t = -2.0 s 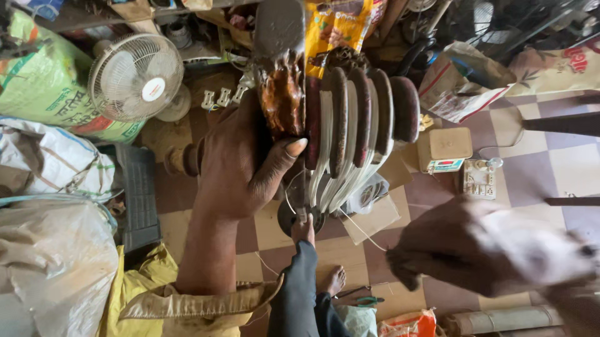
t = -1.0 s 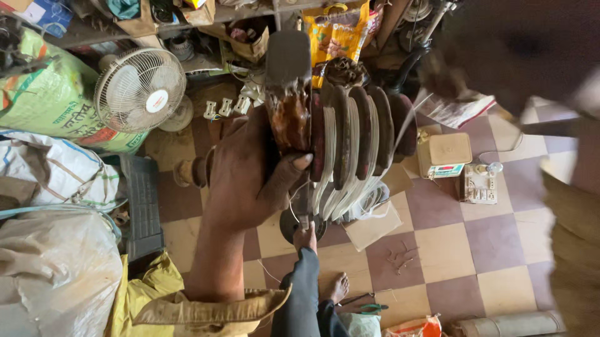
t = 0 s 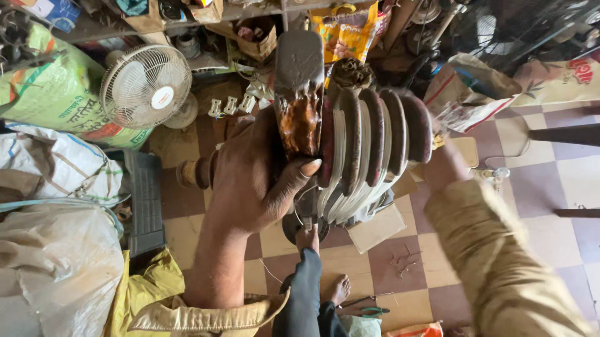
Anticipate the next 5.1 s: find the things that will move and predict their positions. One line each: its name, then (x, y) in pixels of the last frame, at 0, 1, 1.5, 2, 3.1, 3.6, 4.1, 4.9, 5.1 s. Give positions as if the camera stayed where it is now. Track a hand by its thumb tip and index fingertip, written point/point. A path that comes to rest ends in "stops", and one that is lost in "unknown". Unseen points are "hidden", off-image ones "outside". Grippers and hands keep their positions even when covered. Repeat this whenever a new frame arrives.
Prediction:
wooden coil winding frame with white wire coils: (336, 145) (321, 142) (332, 144) (335, 142) (334, 144) (322, 160) (331, 196) outside (467, 333)
small dark rag: (366, 237) (369, 211) (365, 226) (360, 241) (460, 283) hidden hidden outside outside
long white wire strand: hidden hidden hidden hidden (380, 239) (399, 253) (414, 262) stops
left hand: (318, 162)/(298, 115) (303, 159)/(283, 117) (316, 158)/(295, 112) (318, 155)/(296, 114) (320, 152)/(298, 113) (303, 190)/(287, 178) (317, 194)/(283, 173) outside outside/(469, 304)
right hand: (380, 106)/(374, 101) (348, 181)/(345, 180) (441, 101)/(430, 100) (345, 216)/(341, 220) (465, 251)/(474, 260) (345, 196)/(338, 193) (348, 216)/(337, 215) outside/(482, 331) outside

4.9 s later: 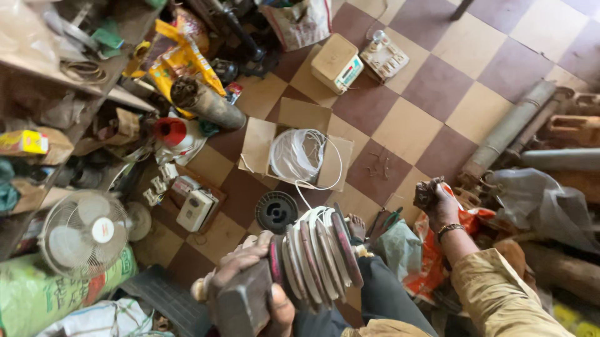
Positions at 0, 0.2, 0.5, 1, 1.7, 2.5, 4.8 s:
wooden coil winding frame with white wire coils: (286, 267) (325, 222) (348, 204) (346, 181) (328, 192) (276, 174) (309, 263)
small dark rag: (427, 194) (436, 244) (414, 292) hidden hidden hidden hidden
left hand: (280, 282)/(251, 249) (328, 225)/(311, 203) (350, 218)/(337, 195) (400, 196)/(385, 190) (377, 228)/(367, 230) (338, 247)/(334, 247) (272, 301)/(272, 299)
right hand: (436, 176)/(429, 175) (445, 226)/(437, 222) (422, 274)/(420, 272) (414, 255)/(415, 249) (374, 255)/(374, 246) (378, 247)/(374, 239) (378, 207)/(378, 209)

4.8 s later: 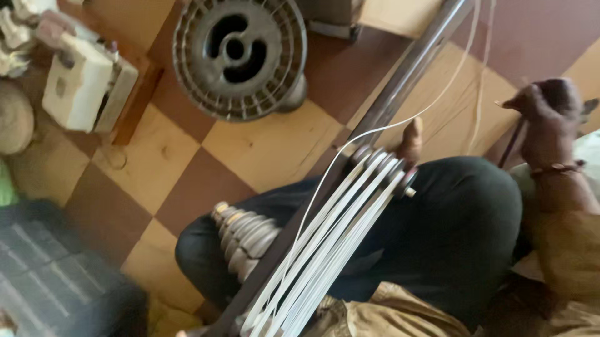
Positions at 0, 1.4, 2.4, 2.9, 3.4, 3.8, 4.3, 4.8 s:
wooden coil winding frame with white wire coils: (323, 225) (357, 242) (359, 241) (365, 248) (365, 256) (356, 250) (354, 259) (354, 263)
short thin tie wire: hidden (338, 283) (341, 311) (334, 319) (333, 313) (331, 309) (334, 318) (334, 332)
left hand: (231, 296)/(235, 290) (323, 336)/(335, 314) (336, 336)/(339, 315) outside/(311, 328) (334, 325)/(337, 311) (324, 324)/(320, 302) (314, 326)/(319, 320) (306, 328)/(319, 315)
right hand: (531, 85)/(531, 90) (337, 296)/(327, 289) (343, 306)/(330, 264) (364, 323)/(354, 310) (358, 300)/(356, 284) (340, 317)/(340, 303) (398, 304)/(389, 290) (367, 309)/(369, 302)

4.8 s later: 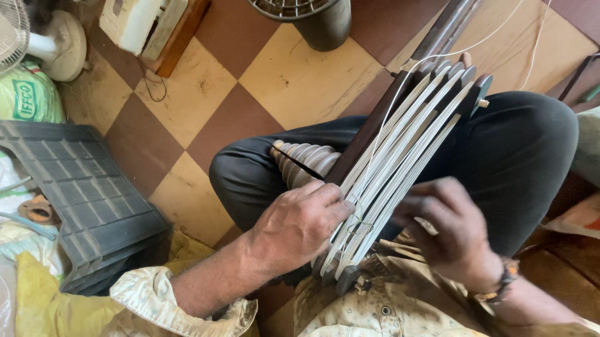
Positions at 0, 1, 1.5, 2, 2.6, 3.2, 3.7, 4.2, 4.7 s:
wooden coil winding frame with white wire coils: (389, 161) (391, 159) (392, 158) (400, 158) (401, 158) (402, 158) (402, 160) (400, 159) (397, 159)
short thin tie wire: (360, 225) (371, 216) (395, 197) (401, 197) (386, 196) (388, 204) (387, 221) (381, 206) (377, 210)
left hand: (333, 220)/(347, 208) (343, 211)/(350, 210) (346, 195)/(346, 197) (380, 213)/(385, 204) (377, 201)/(375, 196) (376, 209)/(375, 203) (364, 217)/(354, 210) (376, 223)/(373, 197) (369, 218)/(368, 210)
right hand: (394, 214)/(398, 205) (406, 205)/(403, 199) (435, 209)/(434, 201) (405, 203)/(407, 192) (368, 226)/(383, 195) (393, 211)/(396, 200) (417, 260)/(414, 255) (412, 234)/(410, 218) (400, 259)/(389, 235)

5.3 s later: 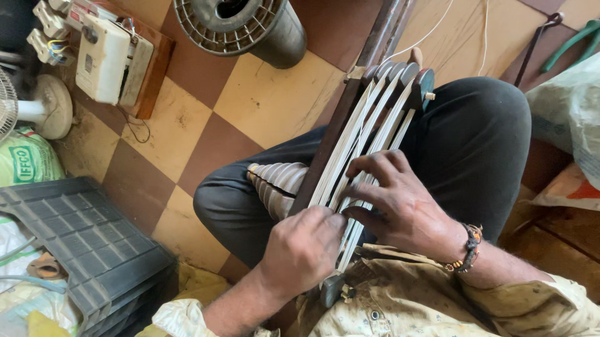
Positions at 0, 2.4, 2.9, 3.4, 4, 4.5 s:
wooden coil winding frame with white wire coils: (356, 159) hidden hidden (352, 168) (390, 157) (384, 153)
short thin tie wire: (343, 208) hidden hidden hidden (362, 207) (362, 207)
short thin tie wire: hidden outside outside (506, 24) hidden hidden
right hand: (353, 216)/(346, 195) outside outside (525, 25)/outside (400, 217)/(393, 216) (390, 210)/(383, 204)

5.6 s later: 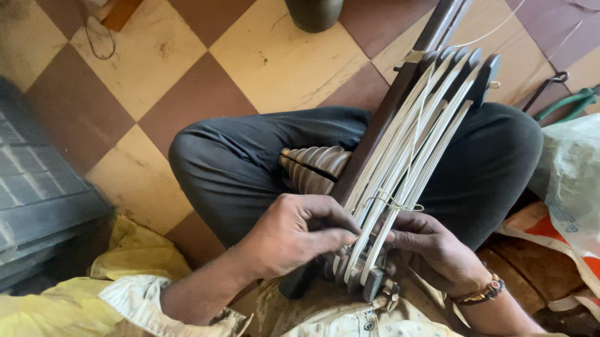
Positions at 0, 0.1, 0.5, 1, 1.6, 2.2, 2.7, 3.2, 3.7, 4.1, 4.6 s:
short thin tie wire: (373, 233) (371, 232) (364, 230) (355, 226) (364, 218) (387, 226) (370, 218) (379, 226) (364, 219) (359, 220) (370, 227)
left hand: (351, 237)/(355, 232) (363, 244)/(363, 232) (367, 246)/(368, 233) (352, 211)/(355, 213) (360, 213)/(363, 214) (354, 216)/(355, 199) (319, 215)/(312, 206) (372, 236)/(369, 227) (356, 211)/(359, 211) (350, 221)/(347, 218) (365, 232)/(362, 223)
right hand: (392, 234)/(375, 227) (390, 233)/(376, 226) (394, 232)/(380, 225) (373, 242)/(376, 221) (375, 227)/(375, 214) (421, 234)/(416, 224) (442, 214)/(434, 211) (387, 207)/(384, 199) (442, 228)/(464, 208) (371, 227)/(373, 202) (375, 258)/(369, 244)

